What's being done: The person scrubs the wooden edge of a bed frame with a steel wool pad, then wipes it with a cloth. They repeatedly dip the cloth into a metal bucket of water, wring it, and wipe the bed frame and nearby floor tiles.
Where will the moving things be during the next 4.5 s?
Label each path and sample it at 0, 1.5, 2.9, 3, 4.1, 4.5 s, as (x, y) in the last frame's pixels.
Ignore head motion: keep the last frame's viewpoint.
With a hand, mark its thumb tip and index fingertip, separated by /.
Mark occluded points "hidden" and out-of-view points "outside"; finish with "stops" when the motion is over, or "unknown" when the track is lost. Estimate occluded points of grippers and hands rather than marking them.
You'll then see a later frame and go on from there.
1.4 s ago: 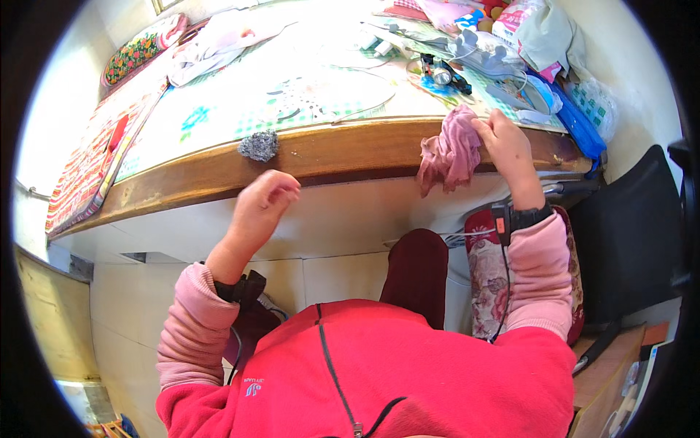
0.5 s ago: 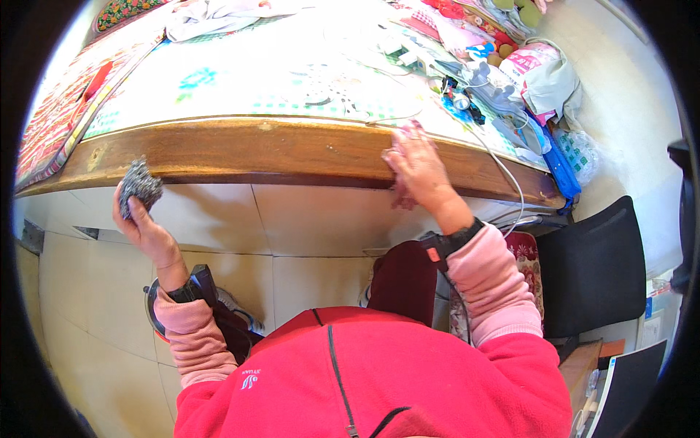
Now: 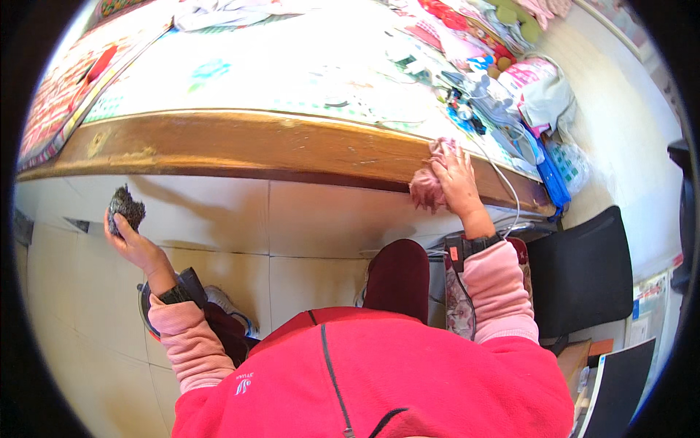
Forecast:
steel wool pad: (126, 210) (84, 244) (106, 220) (107, 219) (441, 144) (440, 145)
pink cloth: (431, 180) (108, 225) (210, 139) (212, 138) (178, 135) (245, 148)
left hand: (116, 217)/(111, 210) (77, 255)/(79, 249) (92, 227)/(98, 217) (91, 226)/(96, 217) (202, 120)/(196, 96) (253, 142)/(251, 115)
right hand: (433, 170)/(433, 160) (92, 206)/(92, 202) (220, 171)/(211, 137) (223, 171)/(216, 131) (439, 147)/(450, 138) (440, 149)/(450, 137)

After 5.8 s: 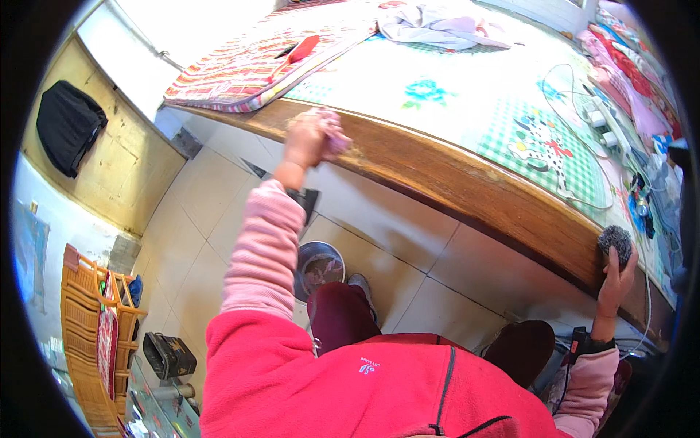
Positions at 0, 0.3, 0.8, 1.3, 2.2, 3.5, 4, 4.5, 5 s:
steel wool pad: (615, 245) (611, 241) (610, 243) (608, 240) (619, 234) (527, 214) (540, 217) (562, 233) (526, 202)
pink cloth: (330, 132) (385, 140) (469, 212) (527, 238) (319, 270) stops
left hand: (328, 128)/(330, 120) (382, 138)/(385, 132) (474, 226)/(492, 202) (538, 240)/(548, 229) (287, 238)/(279, 232) (515, 220)/(527, 198) (531, 220)/(535, 201) (558, 236)/(562, 220) (529, 208)/(532, 192)
right hand: (614, 251)/(625, 239) (612, 247)/(623, 235) (610, 247)/(621, 234) (608, 244)/(619, 234) (624, 239)/(628, 231) (611, 243)/(620, 231) (606, 245)/(616, 232) stops

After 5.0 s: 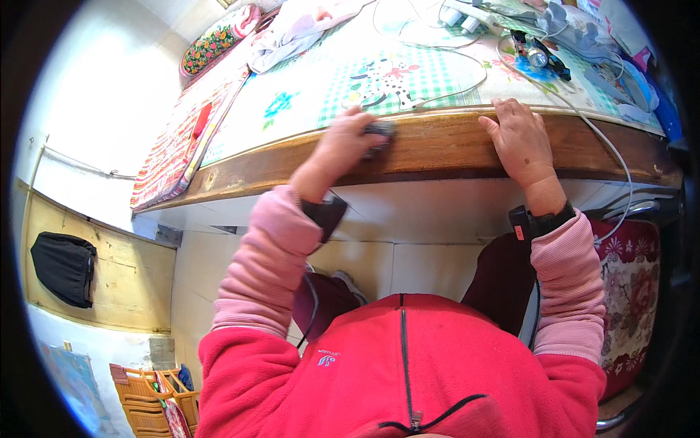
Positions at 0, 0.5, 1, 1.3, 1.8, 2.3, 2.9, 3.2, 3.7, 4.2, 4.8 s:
steel wool pad: (377, 137) (341, 143) (385, 131) (489, 129) (373, 129) (259, 161) (271, 157) (297, 153) (238, 164) (243, 158) (242, 158)
left hand: (382, 140)/(379, 125) (349, 147)/(346, 132) (395, 135)/(393, 119) (481, 136)/(479, 117) (378, 134)/(375, 120) (267, 160)/(261, 154) (275, 159)/(267, 155) (302, 160)/(291, 152) (240, 165)/(237, 161) (242, 160)/(240, 155) (241, 159)/(239, 154)
right hand: (485, 118)/(497, 101) (485, 118)/(496, 103) (499, 106)/(501, 97) (498, 106)/(501, 97) (497, 107)/(501, 98) (500, 110)/(505, 100) (504, 111)/(508, 100) stops

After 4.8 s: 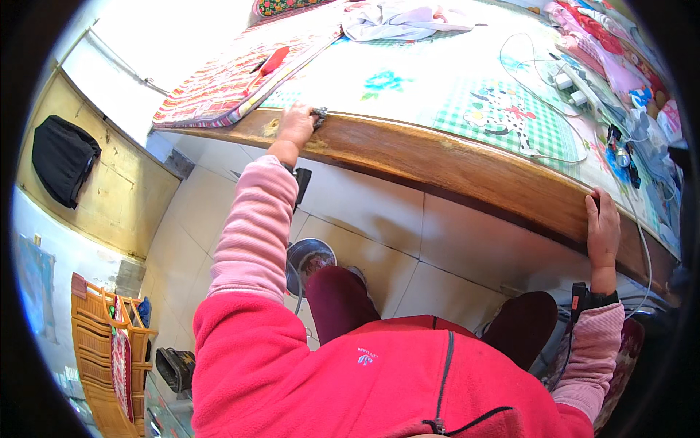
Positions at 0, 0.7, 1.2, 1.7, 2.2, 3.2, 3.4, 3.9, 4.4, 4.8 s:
steel wool pad: (317, 117) (307, 129) (346, 134) (380, 148) (354, 134) (341, 132) (342, 133) (339, 135) (399, 138) (440, 145)
left hand: (316, 118)/(315, 112) (313, 130)/(312, 125) (341, 138)/(340, 131) (366, 151)/(366, 141) (346, 135)/(347, 126) (346, 129)/(347, 122) (338, 132)/(338, 124) (339, 134)/(339, 126) (394, 141)/(395, 130) (430, 148)/(434, 137)
right hand: (592, 199)/(597, 189) (591, 200)/(596, 189) (592, 199)/(596, 189) (593, 198)/(597, 188) (594, 198)/(596, 195) (582, 194)/(588, 190) (582, 200)/(587, 194) stops

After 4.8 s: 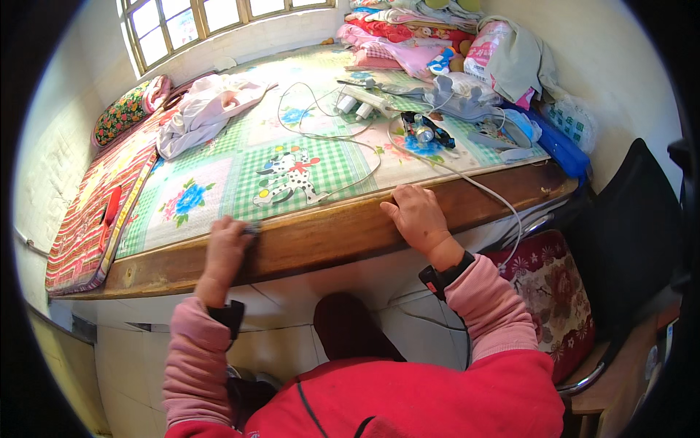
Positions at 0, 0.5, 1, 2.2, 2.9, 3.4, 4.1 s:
steel wool pad: (249, 233) (206, 236) (188, 241) (167, 259) (185, 261) (265, 242) (297, 248)
left hand: (242, 240)/(241, 230) (209, 236)/(206, 232) (192, 241)/(189, 238) (171, 258)/(169, 253) (187, 268)/(183, 261) (266, 245)/(262, 236) (235, 245)/(227, 212)
right hand: (384, 206)/(395, 197) (385, 206)/(395, 197) (385, 205)/(398, 199) (395, 200)/(404, 194) (395, 199)/(403, 193) (389, 200)/(400, 195) (303, 257)/(293, 235)

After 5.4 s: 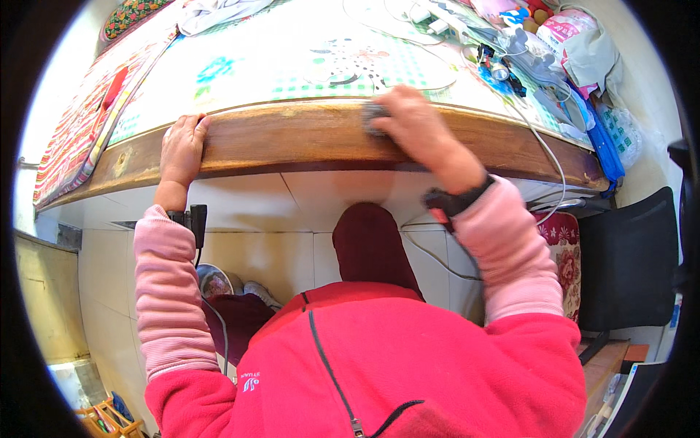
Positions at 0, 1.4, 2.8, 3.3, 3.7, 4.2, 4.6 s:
steel wool pad: (375, 118) (328, 128) (356, 146) (310, 150) (446, 141) (327, 173) (139, 272)
left hand: (204, 121)/(200, 118) (204, 120)/(202, 114) (204, 122)/(202, 114) (202, 120)/(202, 115) (205, 124)/(203, 115) (310, 191)/(301, 150) (141, 277)/(131, 266)
right hand: (377, 123)/(381, 107) (345, 124)/(318, 114) (377, 156)/(352, 132) (327, 160)/(298, 138) (444, 154)/(439, 124) (357, 148)/(328, 147) (357, 126)/(349, 102)

